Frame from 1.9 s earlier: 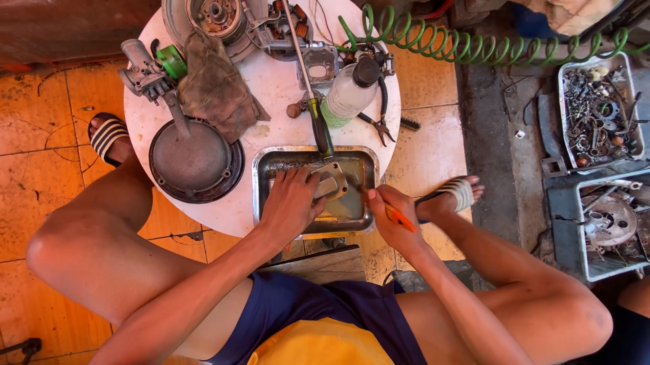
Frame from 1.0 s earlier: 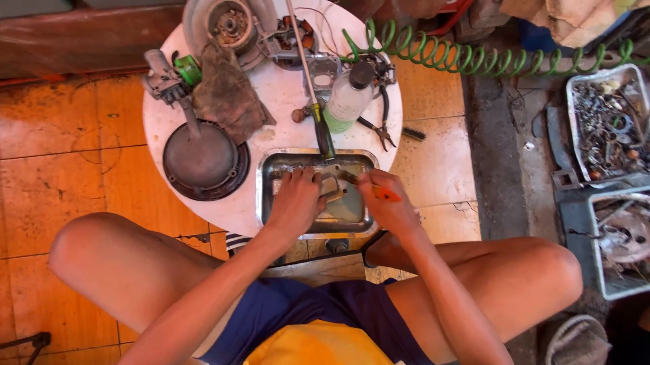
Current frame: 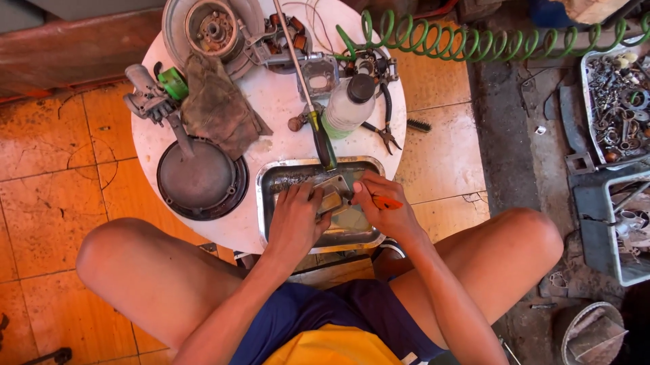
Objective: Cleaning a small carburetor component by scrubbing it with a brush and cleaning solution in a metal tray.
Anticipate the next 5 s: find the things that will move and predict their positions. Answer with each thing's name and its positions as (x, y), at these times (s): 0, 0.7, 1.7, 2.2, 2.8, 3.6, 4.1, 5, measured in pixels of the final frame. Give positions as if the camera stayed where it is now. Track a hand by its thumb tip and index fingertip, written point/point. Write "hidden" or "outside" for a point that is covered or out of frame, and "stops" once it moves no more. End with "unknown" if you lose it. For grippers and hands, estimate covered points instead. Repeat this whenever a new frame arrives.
orange-handled paintbrush: (375, 201) (373, 199) (376, 202) (376, 205) (374, 214) (352, 257) (385, 231) (396, 209)
right hand: (355, 179)/(360, 205) (353, 180)/(351, 202) (357, 184)/(354, 206) (358, 188)/(362, 213) (361, 196)/(359, 219) (340, 236)/(337, 241) (385, 213)/(365, 221) (396, 190)/(379, 204)

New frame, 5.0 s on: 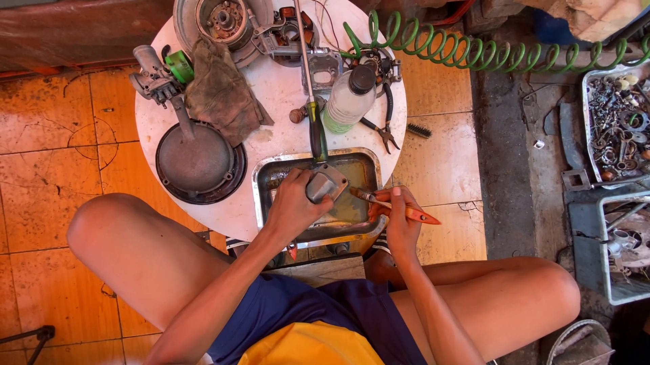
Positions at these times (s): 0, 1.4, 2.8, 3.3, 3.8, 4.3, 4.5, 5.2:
orange-handled paintbrush: (396, 207) (369, 215) (362, 223) (367, 217) (366, 217) (366, 212) (367, 213) (364, 222)
left hand: (327, 201)/(316, 178) (317, 188)/(304, 169) stops
right hand: (398, 187)/(379, 201) (367, 196)/(357, 211) (358, 206)/(346, 221) (366, 198)/(350, 213) (361, 198)/(348, 214) (365, 191)/(348, 209) (363, 193)/(349, 209) (357, 203)/(344, 221)

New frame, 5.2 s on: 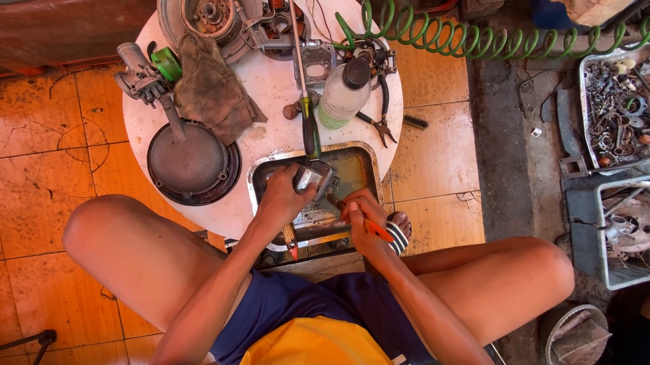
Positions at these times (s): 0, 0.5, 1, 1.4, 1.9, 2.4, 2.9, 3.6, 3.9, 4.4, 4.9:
orange-handled paintbrush: (362, 219) (361, 214) (374, 202) (376, 200) (373, 206) (368, 214) (360, 220) (368, 207) (368, 207) (374, 200) (373, 205)
right hand: (355, 200)/(342, 219) (361, 196)/(348, 216) (377, 186)/(363, 201) (379, 186)/(367, 198) (375, 189)/(359, 202) (365, 194)/(349, 209) (351, 200)/(340, 219) (364, 188)/(350, 205) (367, 187)/(353, 204) (378, 185)/(367, 197) (377, 187)/(363, 199)

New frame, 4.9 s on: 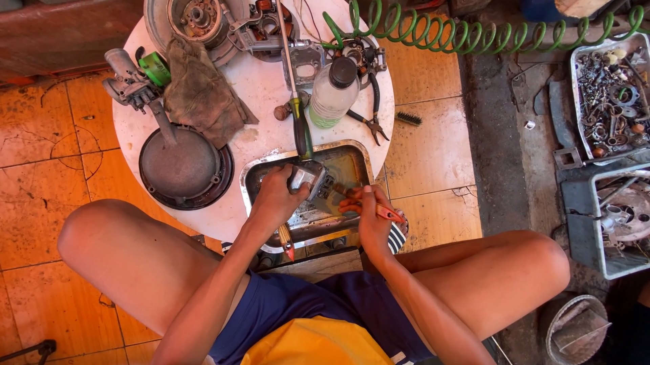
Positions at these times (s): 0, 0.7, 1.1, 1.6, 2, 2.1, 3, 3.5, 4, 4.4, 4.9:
orange-handled paintbrush: (368, 204) (359, 209) (356, 215) (341, 233) (338, 237) (343, 227) (357, 215) (356, 218) (359, 212) (361, 217) (354, 223)
right hand: (370, 186)/(357, 198) (356, 189)/(343, 206) (346, 195)/(337, 214) (330, 215)/(326, 225) (327, 217)/(325, 227) (334, 209)/(334, 222) (354, 196)/(341, 212) (350, 201)/(338, 215) (356, 195)/(344, 210) (360, 197)/(346, 215) (349, 206)/(339, 222)

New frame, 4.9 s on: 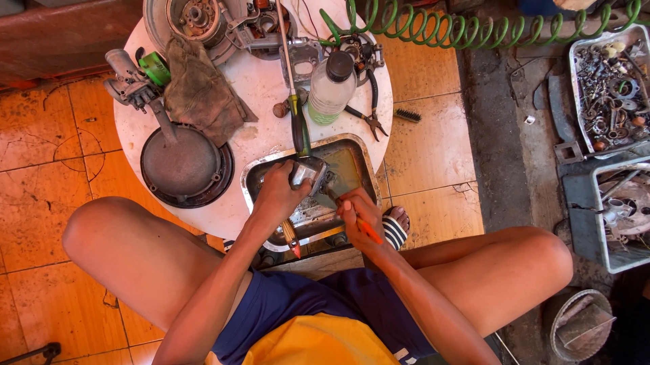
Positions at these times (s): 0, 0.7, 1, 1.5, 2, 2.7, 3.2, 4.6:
small metal carburetor bowl: (308, 174) (308, 173) (310, 174) (309, 183) (306, 189) (307, 193) (312, 185) (312, 194)
orange-handled paintbrush: (354, 216) (359, 212) (376, 194) (374, 193) (375, 192) (374, 189) (377, 190) (363, 187)
left hand: (310, 181)/(292, 162) (321, 178)/(295, 160) (323, 189)/(296, 164) (312, 208)/(309, 165) (309, 215)/(312, 168) (305, 224)/(311, 178) (315, 210)/(311, 169) (322, 220)/(324, 172)
right hand: (349, 199)/(340, 216) (354, 193)/(346, 214) (373, 173)/(360, 188) (363, 175)/(359, 186) (377, 173)/(366, 191) (375, 171)/(364, 187) (378, 172)/(369, 187) (352, 170)/(344, 174)

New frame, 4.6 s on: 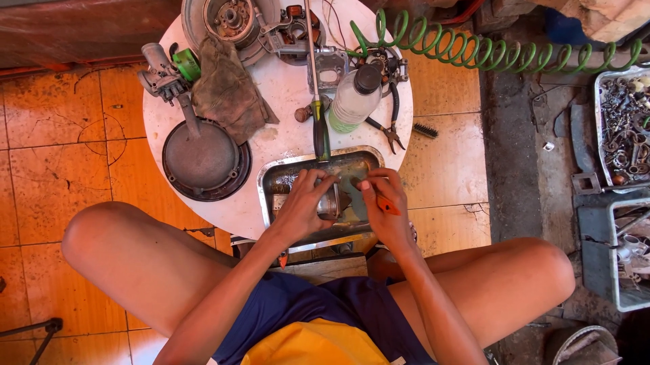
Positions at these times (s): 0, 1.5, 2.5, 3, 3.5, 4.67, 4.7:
orange-handled paintbrush: (377, 199) (385, 206) (387, 201) (383, 211) (378, 206) (384, 198) (384, 198)
right hand: (368, 182)/(359, 185) (382, 185)/(365, 204) (387, 181)/(371, 199) (378, 192)/(360, 206) (371, 187)/(354, 199) (386, 180)/(368, 195) (387, 180)/(369, 193)

